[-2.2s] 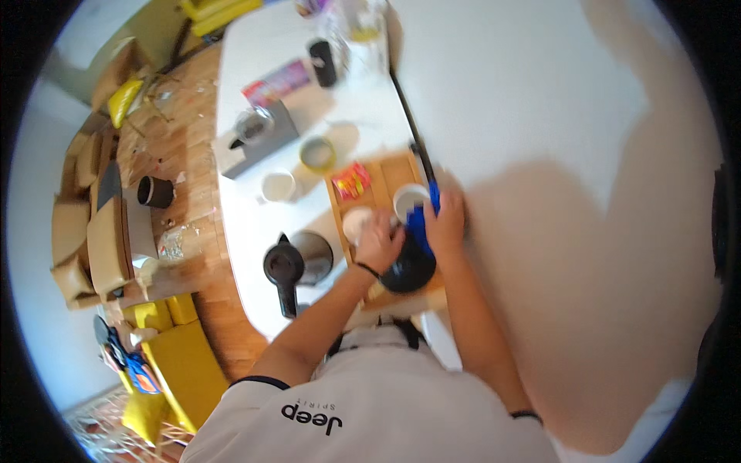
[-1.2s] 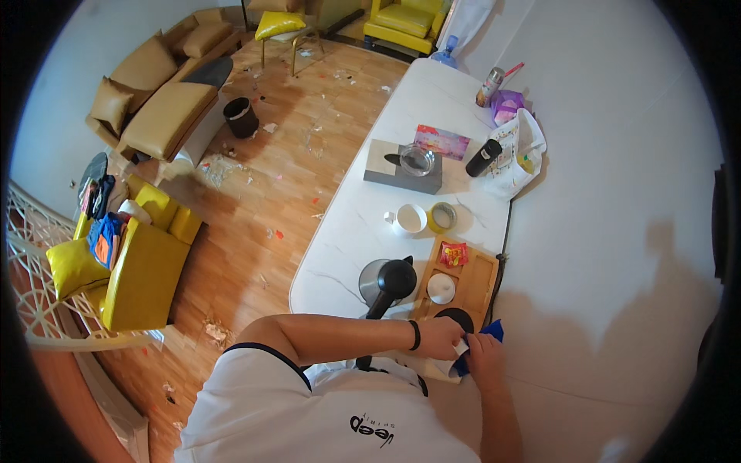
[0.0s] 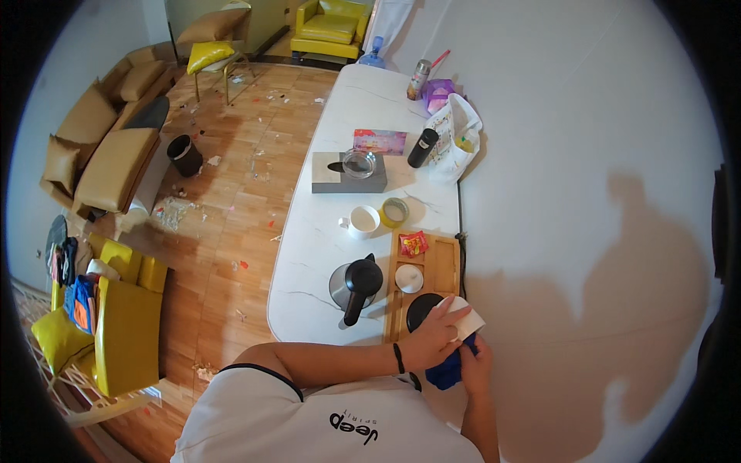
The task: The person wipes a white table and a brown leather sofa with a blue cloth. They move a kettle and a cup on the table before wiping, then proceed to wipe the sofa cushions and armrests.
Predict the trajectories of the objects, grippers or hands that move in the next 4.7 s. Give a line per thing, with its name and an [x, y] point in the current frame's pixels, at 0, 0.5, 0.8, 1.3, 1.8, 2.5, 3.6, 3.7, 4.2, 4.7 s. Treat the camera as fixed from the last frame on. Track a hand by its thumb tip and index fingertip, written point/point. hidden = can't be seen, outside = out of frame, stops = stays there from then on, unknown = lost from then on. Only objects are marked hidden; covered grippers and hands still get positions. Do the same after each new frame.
blue cloth: [448, 368] [469, 350] [477, 315] [471, 314] [486, 325] [446, 374] [451, 353] [445, 351] [435, 350] [428, 271]
tall white mug: [463, 318] [461, 317] [474, 294] [458, 294] [459, 305] [417, 383] [445, 331] [444, 326] [442, 286] [427, 297]
left hand: [456, 343]/[451, 342] [445, 310]/[448, 317] [448, 297]/[447, 318] [441, 297]/[441, 313] [436, 270]/[461, 287] [445, 372]/[448, 337] [449, 316]/[448, 303] [448, 308]/[446, 302] [445, 275]/[430, 274] [428, 284]/[417, 273]
right hand: [461, 344]/[462, 330] [480, 350]/[483, 331] [473, 321]/[479, 306] [467, 310]/[478, 296] [490, 318]/[497, 304] [441, 368]/[441, 354] [458, 325]/[455, 317] [464, 324]/[449, 319] [456, 329]/[446, 327] [436, 255]/[437, 249]

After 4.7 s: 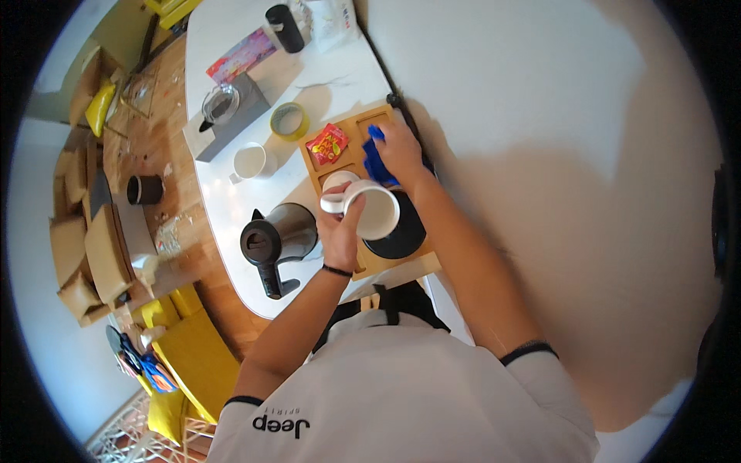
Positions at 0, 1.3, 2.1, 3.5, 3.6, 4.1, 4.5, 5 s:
blue cloth: [377, 162] [409, 224] [417, 253] [406, 263] [407, 262] [403, 265] [363, 203] [353, 216]
tall white mug: [370, 211] [390, 157] [404, 158] [400, 165] stops
white mug lid: [338, 182] [338, 182] [338, 182] [404, 158] stops
left hand: [361, 196]/[345, 186] [380, 144]/[361, 150] [401, 153]/[368, 163] [400, 166]/[395, 152] [408, 166]/[403, 153] [387, 166]/[371, 129] [239, 161]/[223, 157] [246, 167]/[246, 173]
right hand: [376, 137]/[376, 129] [412, 192]/[413, 191] [420, 230]/[417, 218] [403, 246]/[398, 234] [403, 245]/[399, 233] [398, 247]/[392, 233] [344, 180]/[343, 173] [334, 202]/[335, 198]

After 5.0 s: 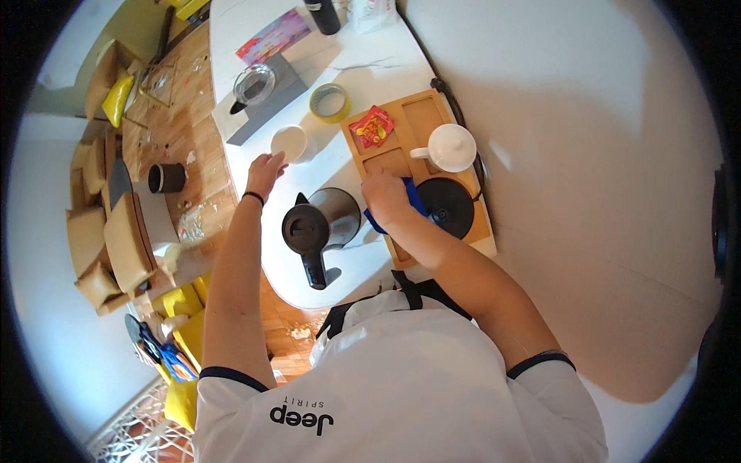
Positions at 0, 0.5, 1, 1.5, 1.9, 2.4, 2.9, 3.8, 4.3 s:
blue cloth: [394, 204] [384, 246] [399, 247] [391, 189] [385, 206] [396, 248] [423, 267] [477, 308] [512, 334]
wide white cup: [289, 144] [391, 94] [426, 103] stops
steel kettle with black lid: [318, 223] [318, 223] [318, 223] [318, 223] [318, 223] [320, 218] [439, 216] [451, 227] [451, 227]
left hand: [279, 152]/[279, 159] [368, 106]/[362, 99] [412, 111]/[397, 119] [267, 162]/[269, 152] [343, 275]/[331, 262] [334, 273]/[321, 251] [409, 267]/[409, 246] [460, 339]/[469, 313] [497, 353]/[505, 320]
right hand: [374, 189]/[375, 185] [384, 224]/[382, 218] [402, 229]/[402, 221] [374, 161]/[375, 156] [377, 178]/[375, 173] [391, 233]/[391, 222] [399, 254]/[403, 242] [497, 289]/[503, 272] [545, 330]/[548, 304]

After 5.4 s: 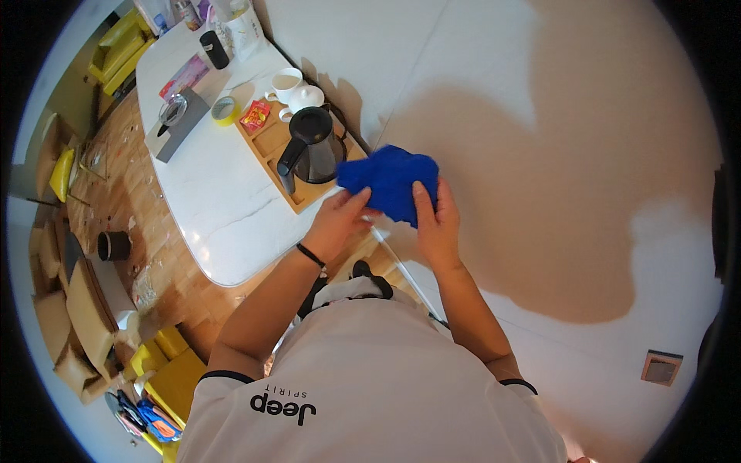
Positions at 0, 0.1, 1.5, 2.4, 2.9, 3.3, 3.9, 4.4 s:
blue cloth: [391, 183] [406, 183] [425, 101] [557, 110] [565, 166] [532, 195] [522, 135] [486, 73]
left hand: [366, 191]/[367, 184] [365, 210]/[358, 201] [415, 122]/[425, 95] [529, 129]/[574, 113] [533, 170]/[572, 165] [507, 197]/[539, 193] [495, 141]/[528, 131] [466, 82]/[496, 63]
right hand: [413, 185]/[417, 179] [423, 177]/[425, 172] [436, 128]/[434, 107] [570, 159]/[568, 136] [563, 204]/[572, 190] [538, 229]/[544, 220] [527, 175]/[530, 157] [504, 120]/[508, 96]

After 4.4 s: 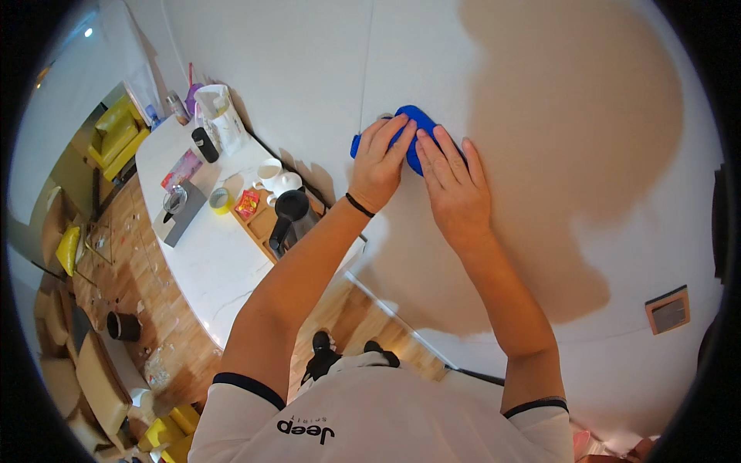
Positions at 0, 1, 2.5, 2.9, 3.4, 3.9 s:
blue cloth: [409, 133] [362, 199] [535, 215] [575, 258] [510, 301] [446, 282]
left hand: [399, 145]/[414, 122] [364, 215]/[360, 195] [515, 226]/[541, 215] [553, 271]/[581, 263] [500, 310]/[519, 306] [427, 294]/[443, 280]
right hand: [431, 165]/[427, 145] [380, 226]/[373, 208] [537, 249]/[545, 239] [581, 286]/[585, 277] [521, 319]/[521, 317] [457, 304]/[450, 289]

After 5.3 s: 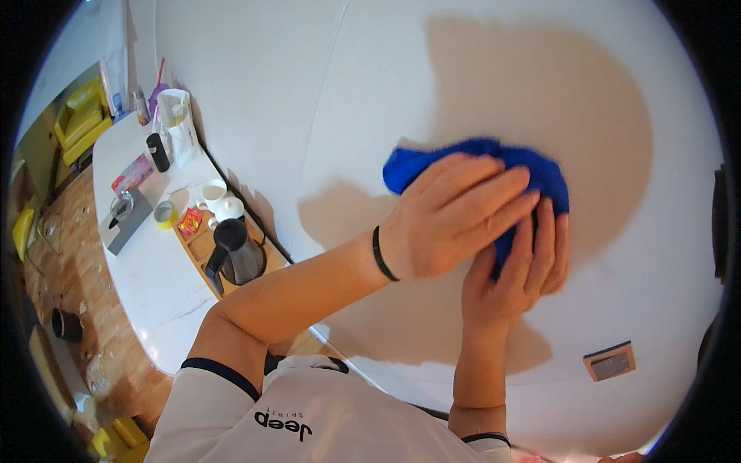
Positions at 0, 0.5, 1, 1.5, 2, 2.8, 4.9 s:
blue cloth: [492, 176] [410, 131] [358, 115] [321, 85] [309, 72] [278, 23] [262, 97]
left hand: [486, 221]/[522, 197] [384, 154]/[410, 131] [328, 131]/[348, 109] [300, 103]/[315, 79] [298, 97]/[309, 70] [271, 45]/[279, 14] [269, 128]/[260, 95]
right hand: [496, 233]/[518, 206] [431, 179]/[431, 151] [378, 158]/[376, 127] [336, 120]/[336, 99] [321, 104]/[316, 82] [279, 45]/[280, 22] [262, 126]/[263, 106]

